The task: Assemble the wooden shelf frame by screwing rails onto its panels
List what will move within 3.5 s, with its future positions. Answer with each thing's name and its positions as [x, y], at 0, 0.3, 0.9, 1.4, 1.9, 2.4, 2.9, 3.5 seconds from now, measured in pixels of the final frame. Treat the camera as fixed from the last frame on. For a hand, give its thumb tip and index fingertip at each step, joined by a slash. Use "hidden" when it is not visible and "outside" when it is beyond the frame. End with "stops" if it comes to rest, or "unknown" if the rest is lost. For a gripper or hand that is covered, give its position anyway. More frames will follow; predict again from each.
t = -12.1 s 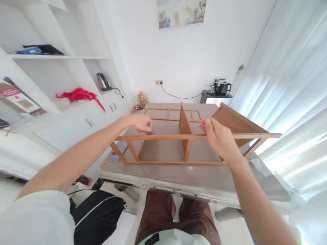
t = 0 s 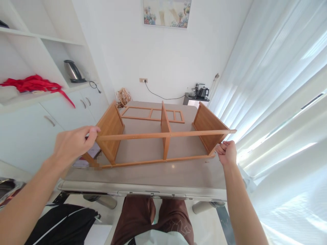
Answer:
wooden shelf frame with panels: [167, 135] [168, 133] [164, 134] [160, 135] [160, 136] [165, 137] [164, 136] [158, 137]
small metal screw: hidden hidden hidden [163, 161] [133, 160] hidden hidden [129, 170]
left hand: [93, 130]/[97, 131] [101, 132]/[103, 134] [99, 146]/[103, 141] [102, 153]/[103, 143] [102, 153]/[101, 146] stops
right hand: [225, 138]/[229, 147] [222, 135]/[227, 141] unknown

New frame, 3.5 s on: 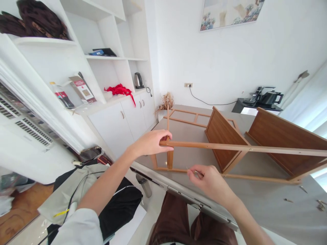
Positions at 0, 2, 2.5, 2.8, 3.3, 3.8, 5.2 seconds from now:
wooden shelf frame with panels: [232, 146] [203, 127] [201, 128] [201, 130] [209, 135] [213, 135] [217, 139]
small metal screw: [191, 171] hidden hidden hidden hidden hidden [168, 146]
left hand: [173, 149]/[170, 141] [164, 150]/[172, 139] [166, 150]/[172, 139] [168, 149]/[171, 139] stops

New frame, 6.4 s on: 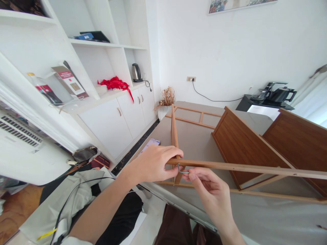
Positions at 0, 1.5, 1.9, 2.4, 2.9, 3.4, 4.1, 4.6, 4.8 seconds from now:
wooden shelf frame with panels: [250, 163] [243, 160] [241, 160] stops
right hand: [191, 176]/[190, 173] [188, 179]/[189, 175] [188, 177]/[188, 174] [187, 178]/[188, 175] [188, 178]/[188, 174] [184, 181]/[185, 176] [186, 178]/[186, 174] [186, 177]/[184, 174] [184, 177]/[182, 173]

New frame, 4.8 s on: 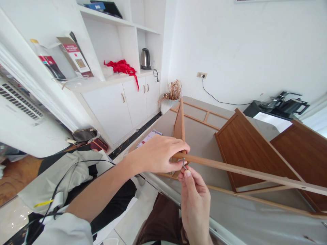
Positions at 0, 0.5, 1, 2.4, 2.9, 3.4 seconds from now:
wooden shelf frame with panels: [253, 166] [253, 165] [255, 168] [254, 180] [259, 182] [257, 181]
left hand: [183, 161]/[185, 155] [182, 161]/[185, 155] [181, 161]/[186, 156] [179, 156]/[189, 157] [183, 148]/[189, 156] [178, 145]/[189, 155]
right hand: [187, 173]/[185, 168] [188, 173]/[189, 168] [180, 176]/[174, 174] [178, 174]/[172, 171] [174, 173]/[171, 169] [171, 159]/[173, 159]

